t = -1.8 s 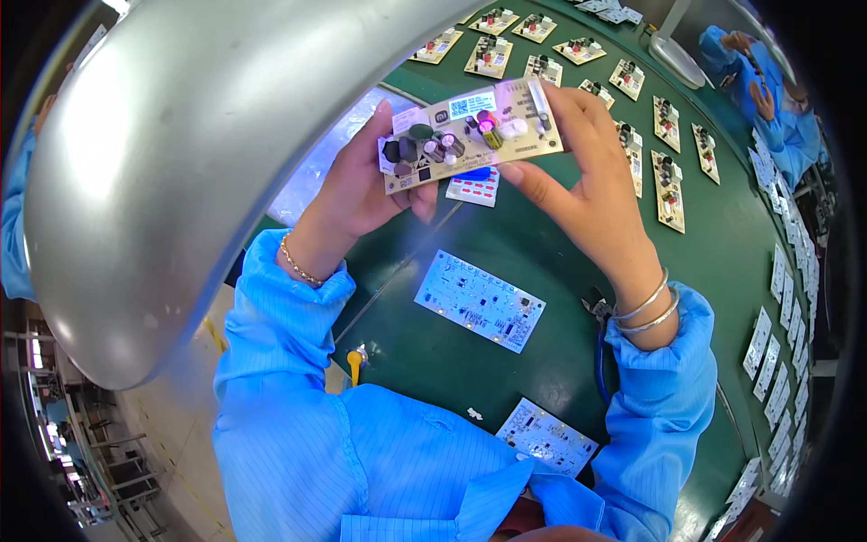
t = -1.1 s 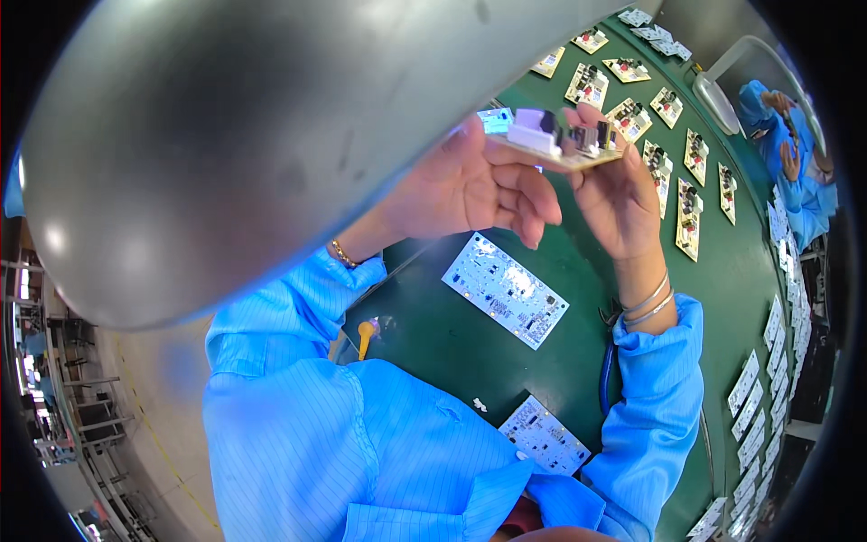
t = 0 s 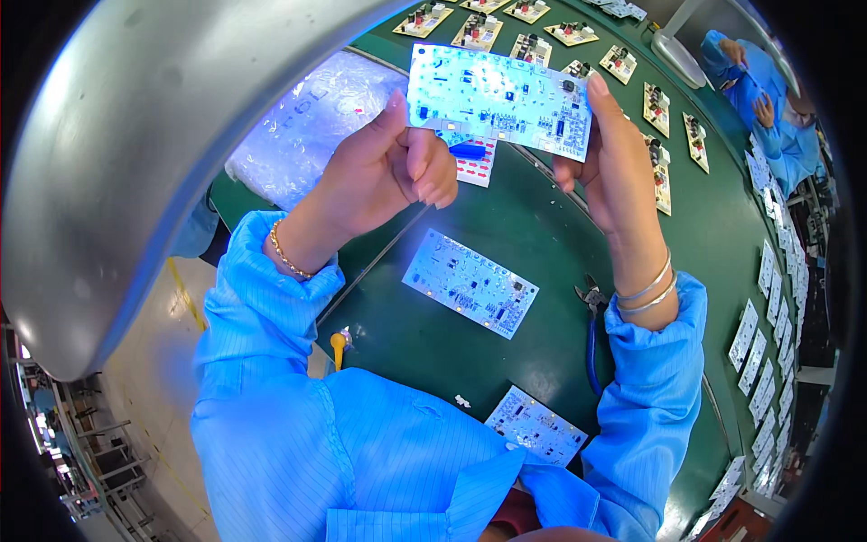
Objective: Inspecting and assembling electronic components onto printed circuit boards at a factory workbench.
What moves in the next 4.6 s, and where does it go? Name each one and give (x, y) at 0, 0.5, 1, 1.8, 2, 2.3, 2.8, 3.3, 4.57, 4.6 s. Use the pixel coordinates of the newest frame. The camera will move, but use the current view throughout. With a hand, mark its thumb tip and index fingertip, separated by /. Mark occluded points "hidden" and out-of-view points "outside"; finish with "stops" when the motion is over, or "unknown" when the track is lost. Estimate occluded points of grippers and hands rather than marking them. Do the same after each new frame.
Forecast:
circuit board with beige top and white underside: (499, 99) (518, 109) (724, 210) (687, 227) stops
circuit board with beige top and white underside: (744, 335) (744, 335) (744, 335) (736, 328) (728, 280) (569, 134) (473, 92) (493, 90) (484, 105) (482, 105)
left hand: (387, 88)/(402, 176) (440, 139)/(442, 200) (462, 252)/(469, 229) (458, 238)/(469, 218) (458, 229)/(475, 187) (459, 177)/(451, 60) (427, 140)/(396, 44) (426, 146)/(325, 39) (442, 172)/(354, 33) (443, 173)/(361, 34)
right hand: (600, 79)/(552, 114) (610, 86)/(564, 95) (726, 236)/(732, 218) (720, 347)/(740, 340) (714, 315)/(744, 300) (596, 196)/(613, 134) (536, 144)/(573, 57) (535, 155)/(592, 51) (555, 155)/(576, 69) (555, 155)/(576, 68)

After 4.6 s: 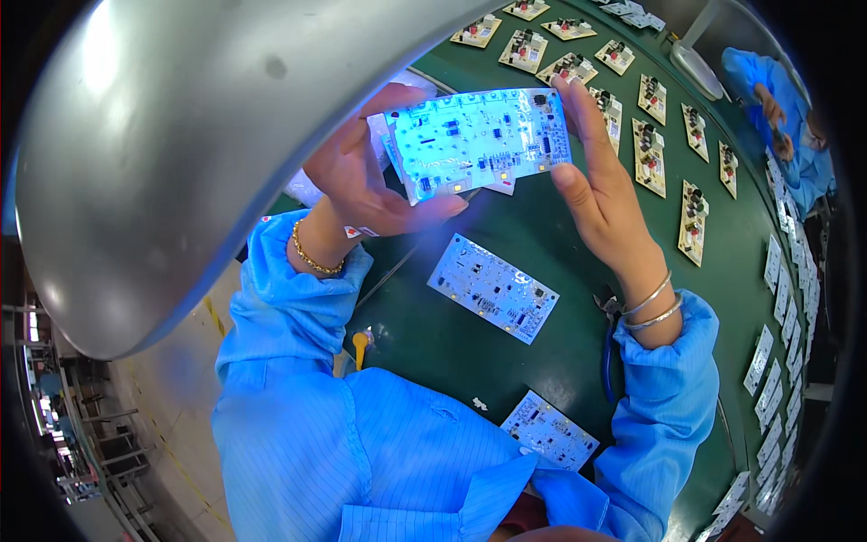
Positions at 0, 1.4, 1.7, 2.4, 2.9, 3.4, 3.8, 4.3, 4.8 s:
circuit board with beige top and white underside: (478, 141) (515, 140) (517, 147) (569, 153) (559, 262) (739, 287) (733, 281) (734, 289) (734, 289)
left hand: (454, 193)/(370, 82) (437, 103)/(484, 148) (436, 111)/(540, 180) (441, 154)/(458, 209) (478, 189)/(488, 233) (448, 304)/(524, 260) (442, 272)/(496, 214) (437, 289)/(497, 221) (481, 293)/(503, 214)
right hand: (554, 170)/(571, 84) (568, 167)/(584, 101) (601, 132)/(561, 119) (661, 148)/(637, 130) (607, 328)/(603, 258) (720, 286)/(737, 277) (709, 287)/(732, 277) (704, 490)/(718, 498) (722, 488)/(730, 500)

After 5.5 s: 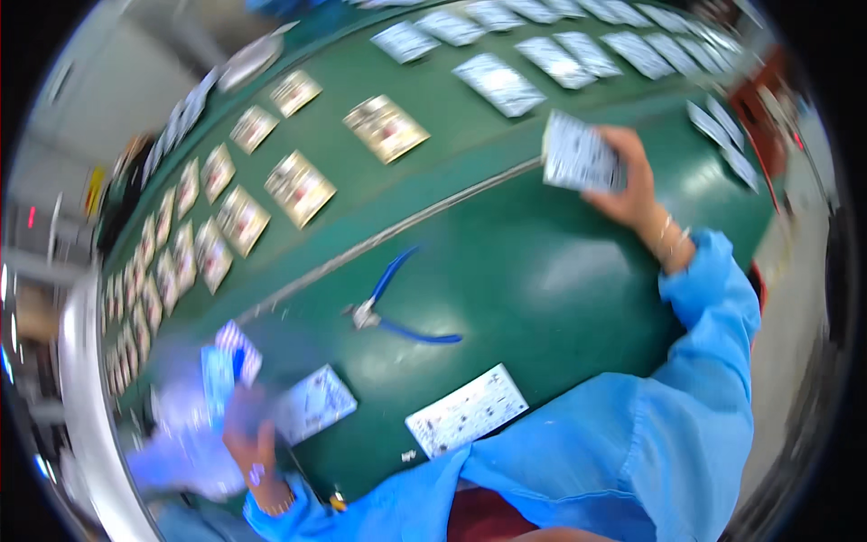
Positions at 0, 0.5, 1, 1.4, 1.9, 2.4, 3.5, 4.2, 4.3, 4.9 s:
circuit board with beige top and white underside: (585, 154) (205, 374) (173, 414) (170, 416) (176, 414) (175, 407) (237, 375) (427, 109) (426, 108) (366, 129)
left hand: (271, 421)/(244, 389) (239, 401)/(171, 390) (216, 422)/(152, 459) (214, 424)/(150, 465) (218, 431)/(156, 459) (177, 441)/(196, 416) (211, 437)/(247, 424) (228, 419)/(257, 409) (229, 417)/(258, 407) (236, 423)/(266, 409)
right hand: (586, 186)/(606, 130) (249, 347)/(170, 331) (212, 373)/(135, 346) (209, 375)/(138, 336) (213, 375)/(142, 333) (205, 362)/(161, 333) (239, 311)/(237, 318) (431, 135)/(437, 98) (424, 137)/(427, 97) (410, 133)/(405, 85)

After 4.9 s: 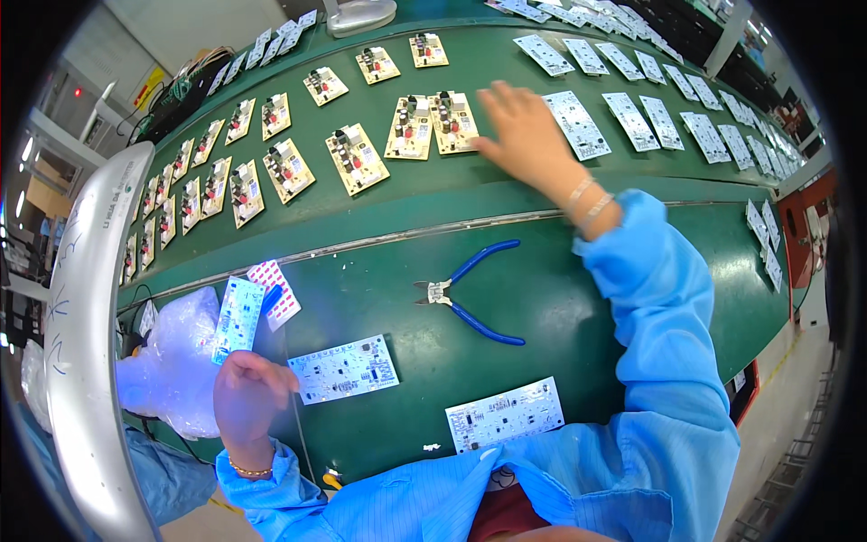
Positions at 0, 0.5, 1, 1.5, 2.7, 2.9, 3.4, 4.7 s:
circuit board with beige top and white underside: (576, 125) (400, 166) (236, 295) (229, 315) (240, 299) (243, 316) (249, 273) (517, 97)
left hand: (226, 375)/(261, 368) (272, 369)/(215, 334) (266, 325)/(184, 291) (270, 338)/(188, 339) (203, 319)/(248, 291) (205, 318)/(251, 295) (215, 303)/(279, 318) (267, 318)/(305, 322)
right hand: (478, 140)/(487, 93) (451, 182)/(436, 113) (308, 262)/(227, 221) (305, 267)/(237, 193) (321, 306)/(250, 239) (329, 332)/(254, 296) (300, 227)/(281, 183) (520, 126)/(530, 97)

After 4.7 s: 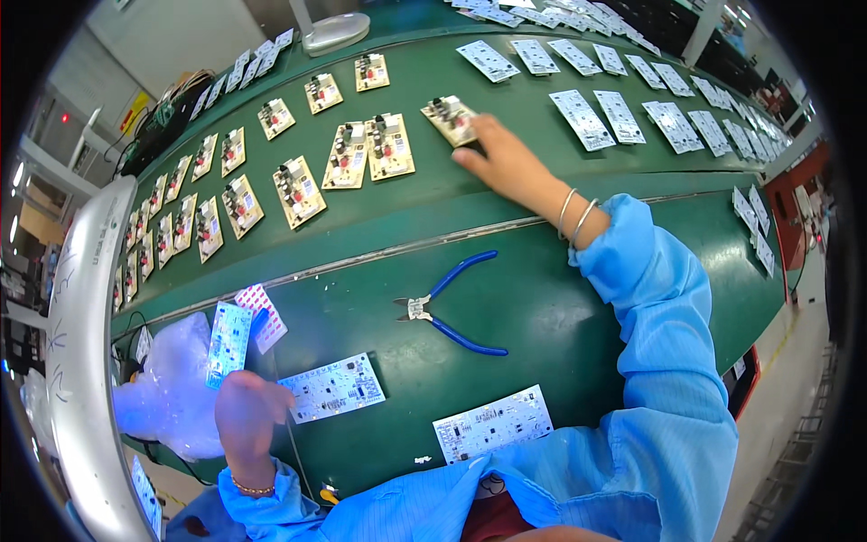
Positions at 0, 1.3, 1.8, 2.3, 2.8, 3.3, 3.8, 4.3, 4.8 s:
circuit board with beige top and white underside: (452, 121) (423, 157) stops
circuit board with beige top and white underside: (583, 119) (495, 56) (398, 52) (278, 226) (224, 352) (206, 383) (190, 385) (207, 421) (211, 407)
left hand: (223, 385)/(258, 386) (316, 386)/(314, 385) (351, 409)/(329, 354) (378, 413)/(353, 360) (356, 393)/(340, 367) (323, 387)/(318, 378) (317, 394)/(315, 389) (266, 387)/(185, 403) (261, 389)/(173, 402)
right hand: (466, 149)/(476, 113) (499, 63)/(521, 40) (431, 62)/(442, 23) (348, 205)/(323, 121) (297, 297)/(250, 212) (279, 319)/(209, 235) (262, 317)/(190, 230) (299, 350)/(235, 248) (295, 317)/(222, 272)

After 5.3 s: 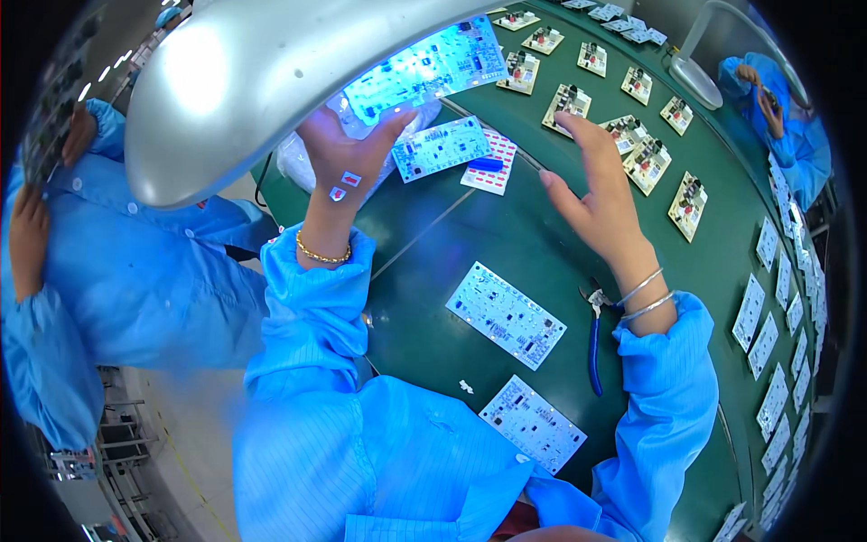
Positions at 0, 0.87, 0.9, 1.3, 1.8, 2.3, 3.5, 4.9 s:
circuit board with beige top and white underside: (425, 70) (491, 120) (494, 120) (518, 128) (525, 154) (667, 192) (704, 245) (704, 245)
circuit board with beige top and white underside: (748, 312) (748, 312) (748, 312) (748, 312) (748, 312) (748, 312) (730, 291) (507, 152)
left hand: (426, 119)/(323, 55) (473, 161)/(392, 63) (474, 163)/(396, 63) (443, 114)/(479, 121) (441, 106)/(502, 156) (483, 216)/(497, 223) (494, 260)/(514, 238) (471, 165)/(423, 79)
right hand: (553, 176)/(563, 116) (552, 185)/(584, 101) (552, 186)/(583, 101) (572, 164)/(586, 109) (579, 170)/(584, 121) (690, 210)/(699, 181) (720, 308)/(744, 291) (532, 172)/(572, 95)

